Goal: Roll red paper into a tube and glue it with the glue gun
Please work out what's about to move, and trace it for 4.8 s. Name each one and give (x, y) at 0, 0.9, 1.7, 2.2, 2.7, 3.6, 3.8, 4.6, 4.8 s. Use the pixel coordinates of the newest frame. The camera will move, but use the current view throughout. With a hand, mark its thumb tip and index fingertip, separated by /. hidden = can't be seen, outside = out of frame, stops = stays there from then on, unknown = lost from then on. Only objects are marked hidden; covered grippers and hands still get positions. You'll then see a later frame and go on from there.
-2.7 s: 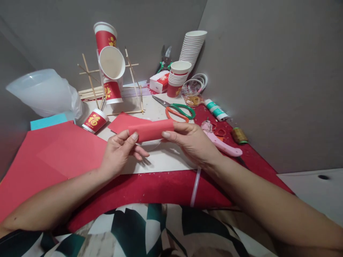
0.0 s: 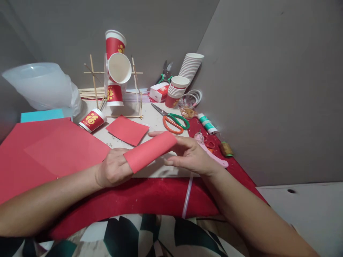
red paper tube: (151, 151) (143, 137) (148, 144) (149, 141) (150, 140) (148, 139) stops
pink glue gun: (211, 153) (201, 147) (245, 142) (184, 140) (186, 136) (186, 145) (179, 151) (175, 153) (174, 153)
left hand: (142, 162)/(143, 156) (142, 140)/(139, 140) (148, 147)/(147, 145) (152, 147)/(152, 148) (151, 153)/(150, 147) (147, 145)/(146, 147) (144, 146)/(146, 144) stops
right hand: (163, 164)/(154, 144) (205, 155)/(206, 151) (222, 148)/(209, 148) (171, 150)/(161, 142) (173, 146)/(166, 133) (172, 157)/(162, 144) (165, 164)/(166, 162) unknown

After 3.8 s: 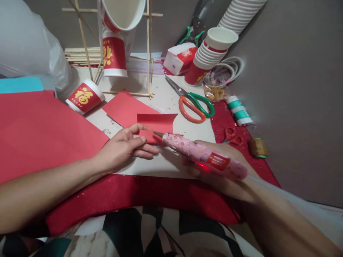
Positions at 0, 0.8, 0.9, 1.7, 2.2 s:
pink glue gun: (204, 155) (196, 156) (195, 156) (181, 158) (180, 157)

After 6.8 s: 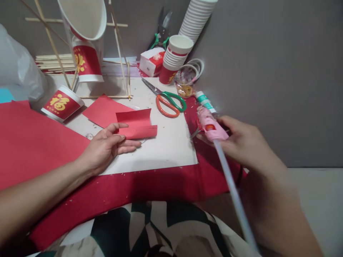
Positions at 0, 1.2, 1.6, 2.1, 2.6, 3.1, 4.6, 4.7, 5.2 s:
red paper tube: (136, 124) (135, 131) (129, 134) (128, 134) (132, 128) (136, 122) (136, 128) (135, 125) (131, 123)
pink glue gun: (211, 126) hidden (202, 126) stops
left hand: (127, 138)/(126, 127) (125, 136)/(124, 128) (126, 138)/(124, 130) (126, 138)/(121, 132) (122, 129)/(116, 127) (125, 129)/(114, 125) (128, 136)/(124, 131) (127, 135)/(123, 129) (124, 134)/(120, 128)
right hand: (200, 135)/(208, 131) (141, 120)/(139, 124) (139, 132)/(139, 134) (136, 137)/(136, 136) (157, 121)/(153, 126) (157, 129)/(160, 135) (195, 114)/(176, 126) (215, 111)/(195, 123) (177, 127)/(183, 117)

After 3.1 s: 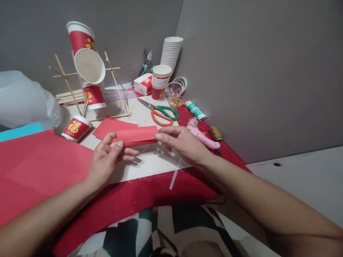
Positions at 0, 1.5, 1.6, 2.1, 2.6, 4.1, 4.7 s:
red paper tube: (136, 135) (137, 139) (135, 137) (132, 136) (131, 137) (108, 123) (96, 117)
red paper square: (110, 127) (110, 127) (110, 127) (110, 127) (110, 127) (123, 136) (147, 106)
left hand: (128, 141)/(120, 139) (131, 146)/(128, 143) (130, 145)/(127, 142) (128, 145)/(125, 141) (127, 146)/(124, 141) (107, 131)/(102, 125) (95, 122)/(91, 120)
right hand: (152, 138)/(156, 143) (176, 124)/(167, 134) (189, 121)/(181, 130) (165, 135)/(171, 127) (140, 145)/(147, 134) (130, 130)/(128, 123) (162, 110)/(162, 109)

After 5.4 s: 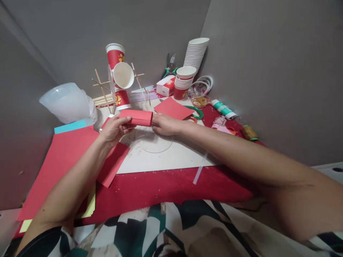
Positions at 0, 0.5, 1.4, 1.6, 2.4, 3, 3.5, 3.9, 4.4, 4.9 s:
red paper tube: (136, 118) (148, 121) (152, 120) (155, 118) (164, 120) (157, 124) (163, 122) (164, 124) stops
clear plastic disc: (156, 139) (159, 145) (164, 153) stops
left hand: (133, 119)/(132, 116) (144, 119)/(143, 117) (150, 121)/(148, 120) (152, 119)/(150, 119) (154, 124)/(151, 118) (160, 128)/(156, 131) (159, 129)/(158, 124) (159, 128)/(159, 127) (158, 126)/(159, 127) (161, 130)/(159, 125)

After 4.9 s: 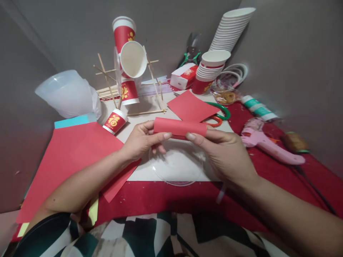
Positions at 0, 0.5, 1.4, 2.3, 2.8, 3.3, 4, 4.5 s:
red paper tube: (180, 129) (174, 131) (168, 125) (168, 136) (167, 136) (165, 135) stops
left hand: (177, 136)/(173, 128) (178, 139)/(176, 137) (162, 125)/(159, 123) (162, 134)/(161, 128) (158, 136)/(160, 131) (145, 128)/(144, 126) (150, 145)/(150, 149) (153, 131)/(151, 137)
right hand: (186, 135)/(186, 131) (182, 139)/(181, 138) (185, 137)/(186, 141) (191, 143)/(175, 132) (181, 145)/(179, 145) (180, 145)/(183, 148) (180, 144)/(183, 147) (181, 142)/(183, 146)

